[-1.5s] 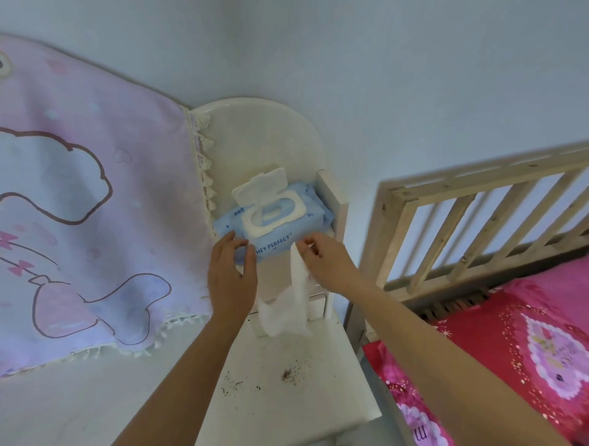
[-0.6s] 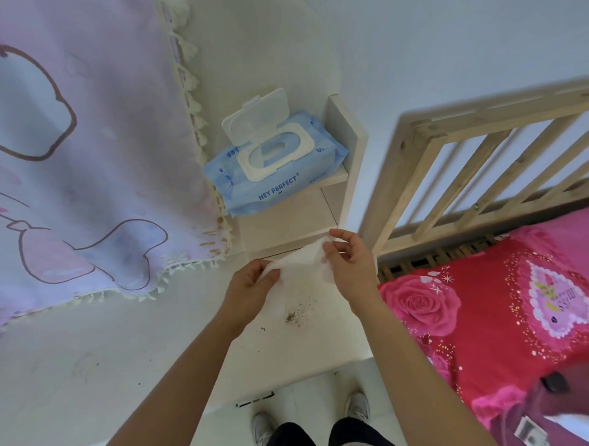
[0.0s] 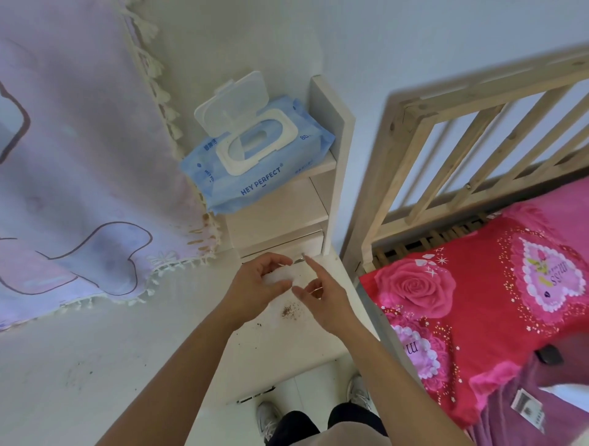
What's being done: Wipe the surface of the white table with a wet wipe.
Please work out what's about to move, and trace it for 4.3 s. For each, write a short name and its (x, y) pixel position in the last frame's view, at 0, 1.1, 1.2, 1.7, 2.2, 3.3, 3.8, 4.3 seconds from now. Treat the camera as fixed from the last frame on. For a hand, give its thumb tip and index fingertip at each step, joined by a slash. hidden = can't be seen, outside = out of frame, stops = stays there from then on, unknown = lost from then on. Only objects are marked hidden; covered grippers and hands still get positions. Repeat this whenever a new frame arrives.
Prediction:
white wet wipe: (290, 275) (322, 340) (322, 337) (302, 310) (305, 296) (269, 289) (266, 283) (283, 300)
left hand: (292, 281)/(292, 263) (296, 346)/(295, 344) (297, 345)/(294, 343) (286, 333)/(282, 331) (232, 320)/(236, 311) (220, 315)/(225, 305) (216, 320)/(225, 308) (197, 340)/(192, 320)
right hand: (293, 287)/(300, 260) (343, 322)/(344, 309) (340, 326)/(348, 303) (303, 288)/(298, 270) (305, 297)/(310, 277) (286, 288)/(274, 276) (269, 295)/(261, 278) (287, 313)/(287, 292)

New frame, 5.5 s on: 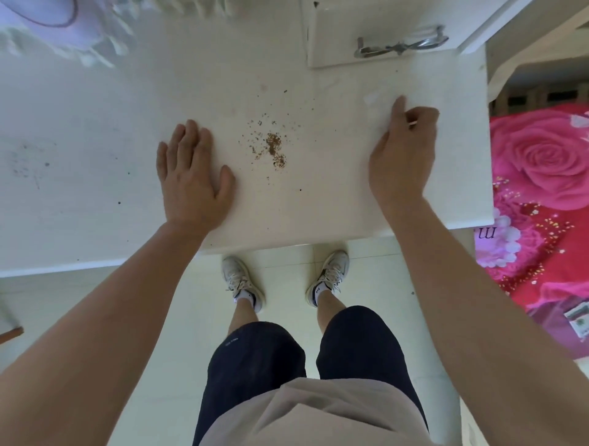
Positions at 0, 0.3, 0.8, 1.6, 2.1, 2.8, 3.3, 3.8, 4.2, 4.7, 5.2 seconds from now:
white wet wipe: (388, 109) (287, 126) (339, 129) (311, 92) (218, 130) (168, 133) (310, 94) (210, 138) (257, 179) (314, 203) (222, 164)
left hand: (221, 165)/(201, 130) (195, 168)/(192, 135) (143, 165)/(144, 134) (128, 161)/(144, 130) (105, 164)/(125, 138) (75, 188)/(92, 162) (46, 150)/(48, 121) (61, 158)/(53, 125) (101, 209)/(99, 175) (91, 213)/(100, 179) (57, 166)/(73, 134)
right hand: (394, 134)/(407, 92) (275, 155)/(281, 112) (351, 133)/(365, 113) (327, 105)/(330, 74) (205, 166)/(207, 125) (159, 168)/(157, 127) (308, 131)/(331, 100) (227, 154)/(223, 115) (245, 221)/(250, 174) (299, 229)/(316, 208) (235, 172)/(249, 150)

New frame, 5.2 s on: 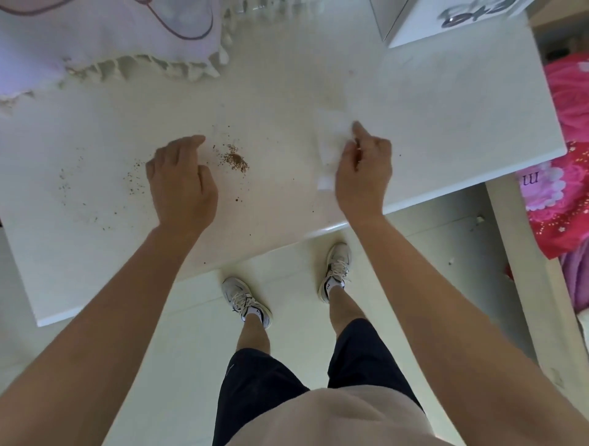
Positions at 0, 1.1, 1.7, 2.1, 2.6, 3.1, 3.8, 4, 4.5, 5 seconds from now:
white wet wipe: (335, 143) (222, 104) (225, 83) (268, 88) (226, 67) (159, 102) (155, 144) (272, 105) (89, 171) (279, 174)
left hand: (194, 168)/(196, 139) (199, 120)/(199, 109) (191, 131)/(198, 117) (127, 167)/(132, 143) (117, 176)/(111, 149) (123, 180)/(112, 147) (140, 242)/(138, 212) (134, 234)/(135, 209) (62, 248)/(37, 216) (101, 261)/(69, 233)
right hand: (354, 145)/(359, 125) (244, 93)/(232, 95) (248, 109)/(230, 87) (283, 125)/(270, 90) (242, 96)/(229, 68) (201, 123)/(171, 104) (180, 177)/(167, 151) (279, 124)/(281, 96) (125, 187)/(99, 161) (273, 210)/(281, 175)

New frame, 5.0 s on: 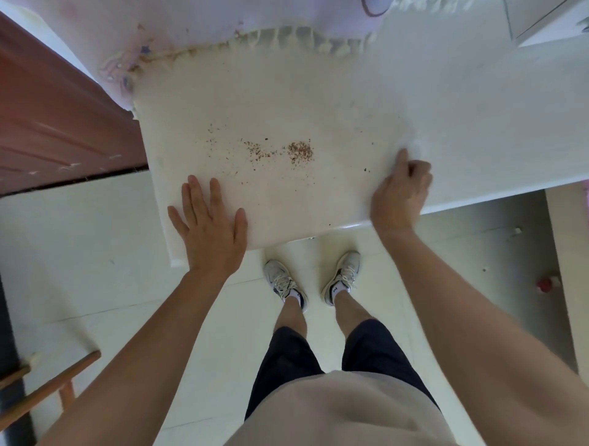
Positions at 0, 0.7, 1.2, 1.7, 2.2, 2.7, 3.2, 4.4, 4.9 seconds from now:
white wet wipe: (410, 150) (401, 164) (339, 157) (231, 175) (353, 127) (252, 113) (156, 144) (185, 51) (254, 88)
left hand: (238, 212)/(211, 183) (230, 231)/(198, 211) (203, 229)/(173, 211) (178, 227)/(153, 207) (161, 219)/(153, 198) (145, 224)/(145, 205) (145, 223)/(152, 206) (137, 212)/(162, 203) (147, 233)/(166, 233)
right hand: (398, 182)/(408, 151) (399, 192)/(407, 164) (342, 179)/(340, 154) (233, 205)/(229, 177) (355, 154)/(360, 126) (264, 133)/(258, 101) (194, 157)/(172, 142) (196, 81)/(189, 58) (269, 114)/(262, 84)

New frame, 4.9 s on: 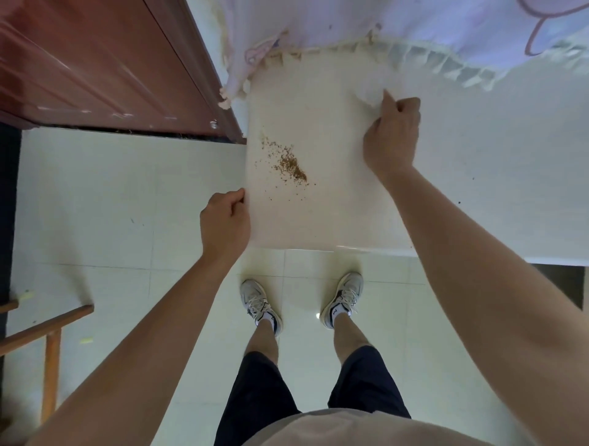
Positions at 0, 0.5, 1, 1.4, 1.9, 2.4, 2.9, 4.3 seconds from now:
white wet wipe: (377, 92) (235, 143) (448, 205) (296, 185) (264, 158) (356, 136) (333, 173) (277, 197)
left hand: (231, 206)/(249, 211) (234, 222)/(245, 221) (239, 232)/(248, 233) (227, 241)/(247, 216) (226, 243)/(244, 218) (226, 244)/(247, 221) (224, 244)/(243, 220) (225, 217)/(246, 224)
right hand: (385, 122)/(385, 90) (276, 156)/(246, 129) (440, 236)/(448, 213) (310, 219)/(307, 190) (273, 182)/(269, 148) (354, 162)/(363, 130) (352, 206)/(340, 166) (306, 226)/(288, 189)

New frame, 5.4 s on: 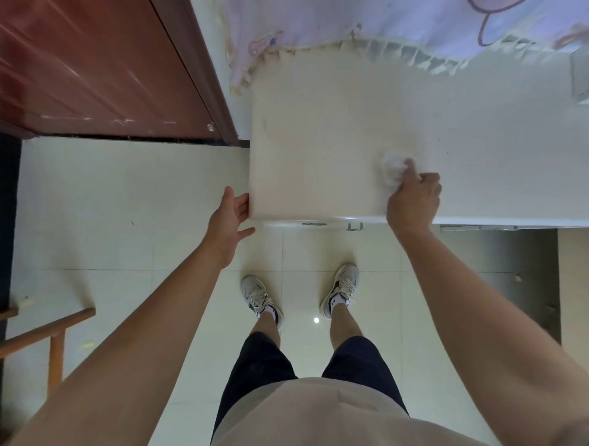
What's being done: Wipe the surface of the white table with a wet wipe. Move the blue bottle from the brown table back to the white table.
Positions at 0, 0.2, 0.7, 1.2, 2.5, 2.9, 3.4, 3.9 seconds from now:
white wet wipe: (396, 167) (308, 188) (228, 113) hidden hidden hidden outside outside
left hand: (230, 189)/(254, 196) (233, 190)/(254, 196) (70, 214)/(34, 190) unknown
right hand: (407, 193)/(409, 163) (326, 211)/(322, 176) (271, 111)/(252, 96) unknown

